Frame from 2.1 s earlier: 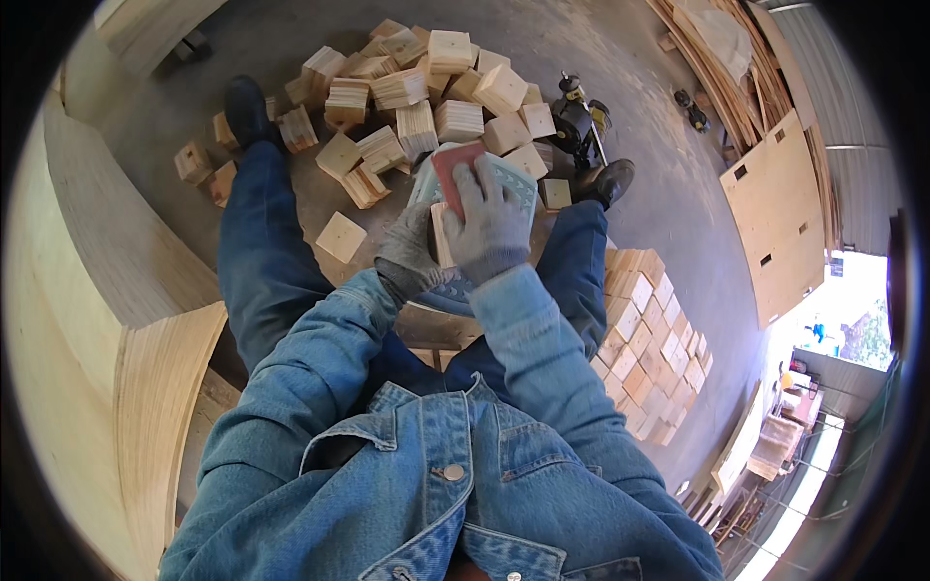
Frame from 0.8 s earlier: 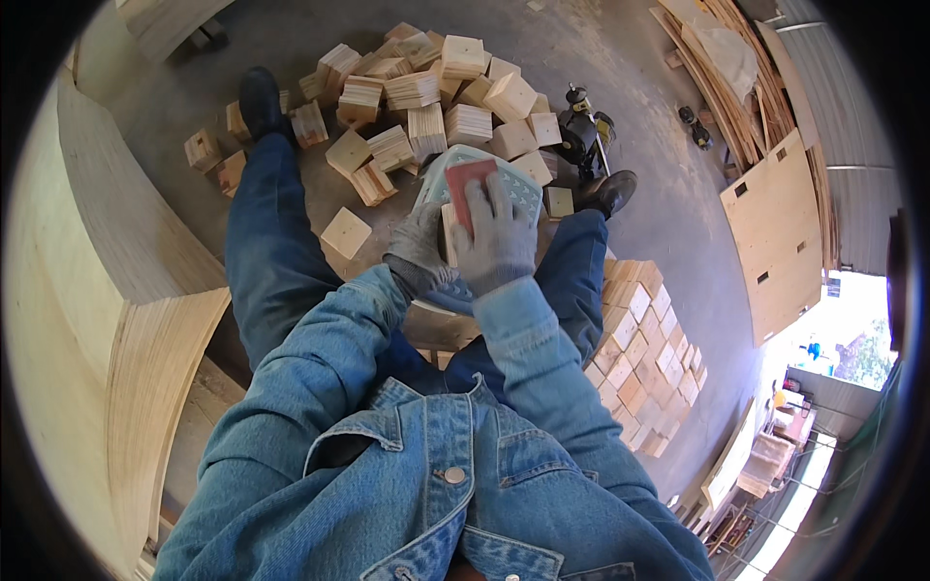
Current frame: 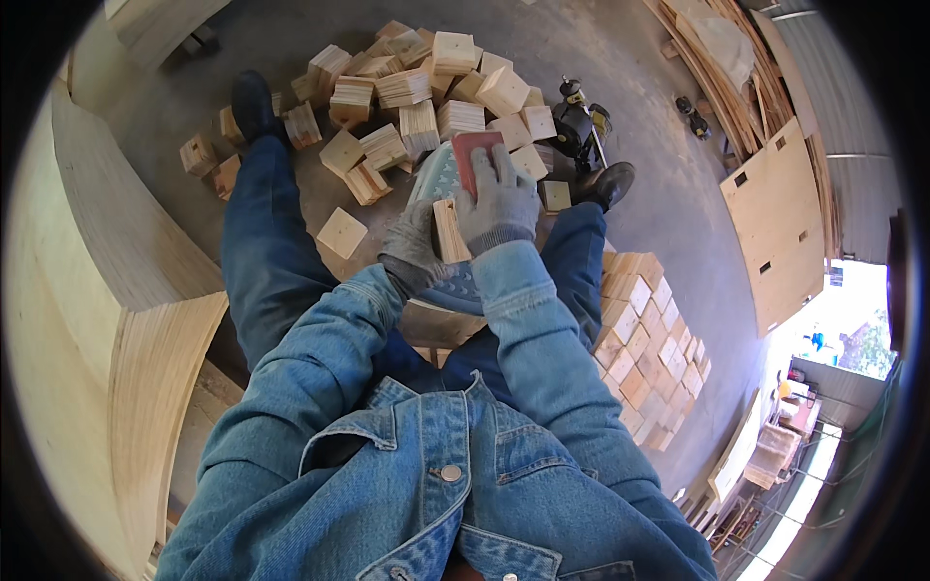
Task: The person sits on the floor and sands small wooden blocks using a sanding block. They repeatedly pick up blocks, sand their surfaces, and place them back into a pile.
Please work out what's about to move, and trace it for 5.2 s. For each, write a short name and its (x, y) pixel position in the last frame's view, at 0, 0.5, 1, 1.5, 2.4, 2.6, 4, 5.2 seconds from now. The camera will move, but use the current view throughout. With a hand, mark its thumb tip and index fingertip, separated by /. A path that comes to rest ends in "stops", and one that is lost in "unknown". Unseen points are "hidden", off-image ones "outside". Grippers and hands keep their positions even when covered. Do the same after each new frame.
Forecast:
red sanding block: (481, 164) (482, 254) (488, 178) (479, 238) (478, 245) (478, 174) (477, 236) (483, 271)
right hand: (465, 196)/(480, 155) (468, 294)/(478, 249) (470, 211)/(485, 167) (467, 277)/(476, 231) (468, 281)/(477, 237) (464, 208)/(477, 167) (465, 274)/(476, 232) (472, 310)/(480, 267)

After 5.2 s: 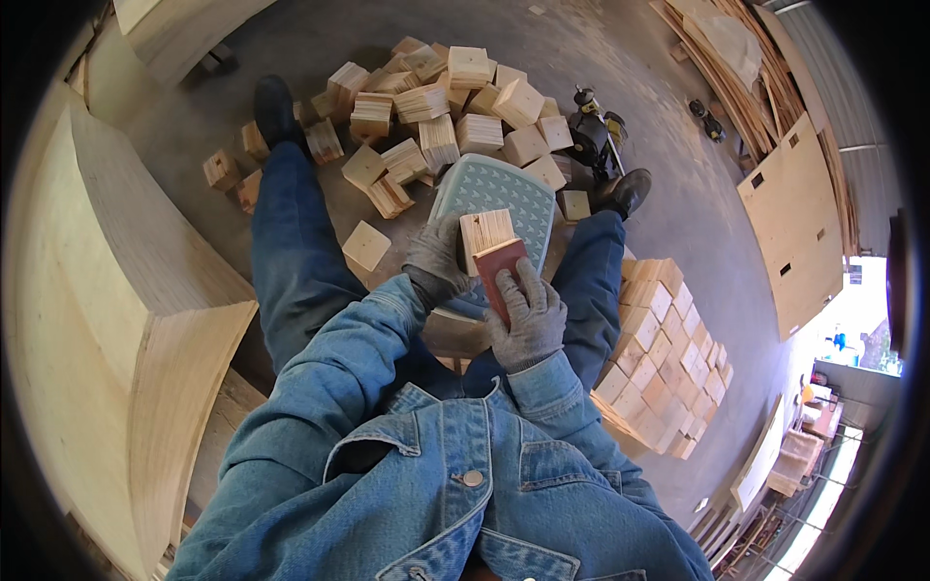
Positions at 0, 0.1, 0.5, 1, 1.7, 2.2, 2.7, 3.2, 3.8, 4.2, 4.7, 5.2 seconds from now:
red sanding block: (504, 279) (505, 274) (500, 212) (498, 211) (495, 209) (492, 207) (492, 210) (495, 210) (491, 206) stops
small layered wooden block: (487, 235) (487, 232) (470, 234) (463, 231) (463, 229) (462, 228) (464, 232) (465, 230) (459, 225) (460, 229) (457, 226) (454, 225)
left hand: (485, 265)/(469, 219) (485, 263)/(470, 216) (479, 254)/(467, 212) (476, 254)/(467, 213) (483, 251)/(477, 214) (480, 248)/(473, 212) (486, 253)/(480, 213) (481, 240)/(479, 211) (477, 236)/(467, 205) (480, 246)/(471, 213) (473, 234)/(468, 208) (470, 232)/(469, 204)
right hand: (494, 318)/(502, 275) (496, 311)/(503, 268) (487, 247)/(497, 206) (485, 245)/(495, 206) (482, 246)/(492, 206) (481, 242)/(492, 202) (484, 245)/(495, 204) (486, 243)/(495, 201) (478, 243)/(490, 199) (482, 248)/(494, 207) (478, 243)/(491, 200) (475, 244)/(487, 202)

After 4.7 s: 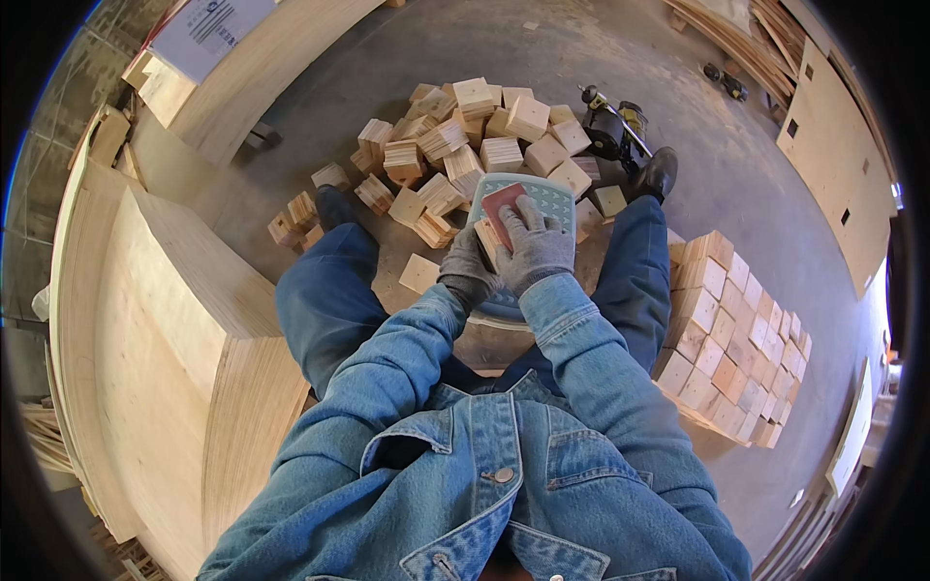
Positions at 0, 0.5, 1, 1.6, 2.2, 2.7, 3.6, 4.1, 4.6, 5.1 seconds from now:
red sanding block: (509, 215) (506, 216) (513, 216) (506, 214) (514, 220) (513, 217) (516, 217) (513, 216) (516, 217) (528, 254)
small layered wooden block: (490, 241) (485, 240) (495, 242) (487, 240) (498, 246) (496, 243) (499, 243) (496, 241) (499, 245) (510, 238)
left hand: (504, 245)/(498, 224) (500, 243)/(496, 219) (511, 258)/(499, 227) (508, 252)/(494, 224) (511, 263)/(498, 229) (513, 262)/(496, 226) (515, 260)/(502, 229) (516, 260)/(499, 230) (487, 227)/(499, 212) (525, 265)/(502, 226)
right hand: (505, 250)/(509, 210) (501, 251)/(505, 212) (508, 251)/(513, 212) (501, 248)/(506, 209) (512, 254)/(515, 215) (511, 252)/(512, 212) (513, 254)/(515, 213) (509, 252)/(511, 212) (511, 254)/(513, 213) (518, 292)/(522, 248)

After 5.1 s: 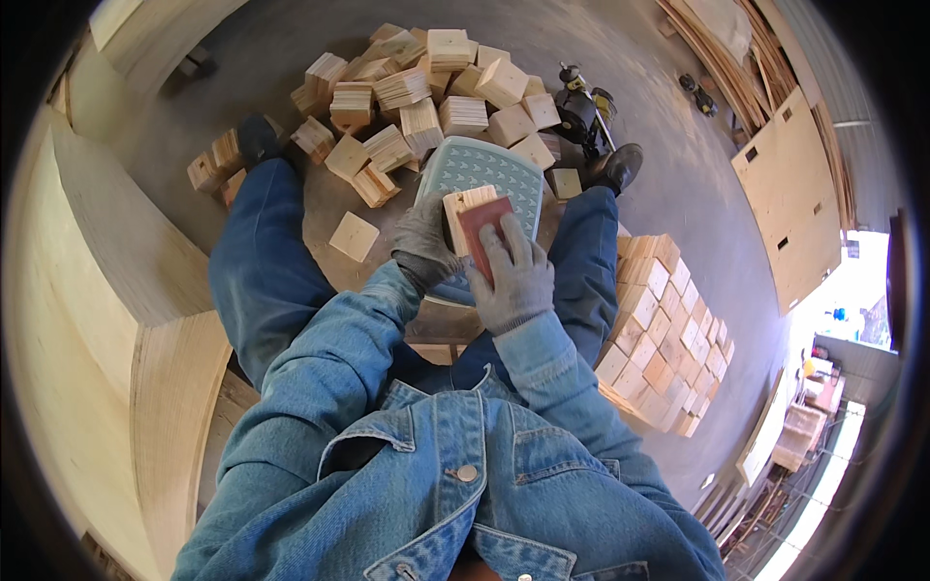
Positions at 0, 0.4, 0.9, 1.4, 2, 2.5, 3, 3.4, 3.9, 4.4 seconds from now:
red sanding block: (491, 237) (489, 243) (489, 238) (482, 173) (490, 259) (478, 155) (484, 224) (493, 165) (484, 211) (488, 190)
right hand: (474, 276)/(486, 229) (481, 285)/(484, 241) (477, 282)/(483, 237) (470, 208)/(480, 168) (480, 299)/(485, 258) (466, 187)/(473, 149) (478, 265)/(483, 221) (476, 198)/(485, 158) (480, 246)/(483, 207) (480, 230)/(488, 186)

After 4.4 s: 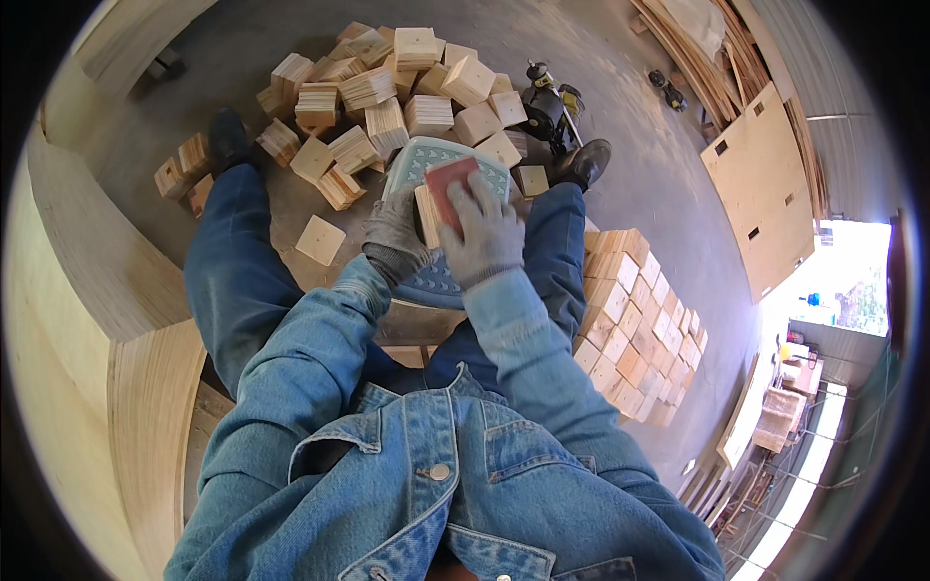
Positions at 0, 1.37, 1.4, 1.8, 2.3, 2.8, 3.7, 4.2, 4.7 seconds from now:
red sanding block: (458, 193) (462, 184) (464, 171) (469, 184) (462, 190) (463, 223) (451, 201) (453, 215) (457, 195)
right hand: (449, 233)/(457, 189) (451, 219)/(460, 178) (451, 207)/(461, 168) (456, 219)/(468, 178) (455, 227)/(461, 187) (452, 261)/(460, 217) (440, 240)/(447, 197) (450, 255)/(453, 214) (446, 234)/(453, 190)

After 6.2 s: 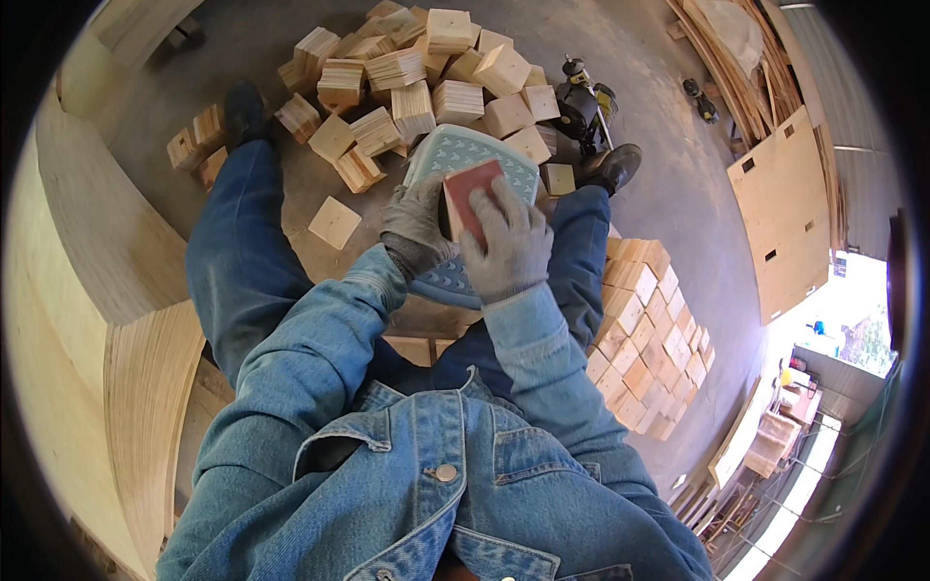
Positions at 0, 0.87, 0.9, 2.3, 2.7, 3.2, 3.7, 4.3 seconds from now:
red sanding block: (478, 199) (498, 241) (499, 233) (501, 151) (491, 250) (474, 145) (476, 243) (472, 149)
small layered wooden block: (455, 208) (472, 197) (470, 198) (470, 205) (477, 199) (462, 211) (478, 194) (462, 217)
right hand: (468, 238)/(477, 195) (485, 277)/(495, 237) (486, 268)/(496, 227) (485, 180)/(498, 146) (479, 286)/(489, 244) (461, 180)/(472, 142) (467, 285)/(474, 241) (457, 186)/(468, 146)

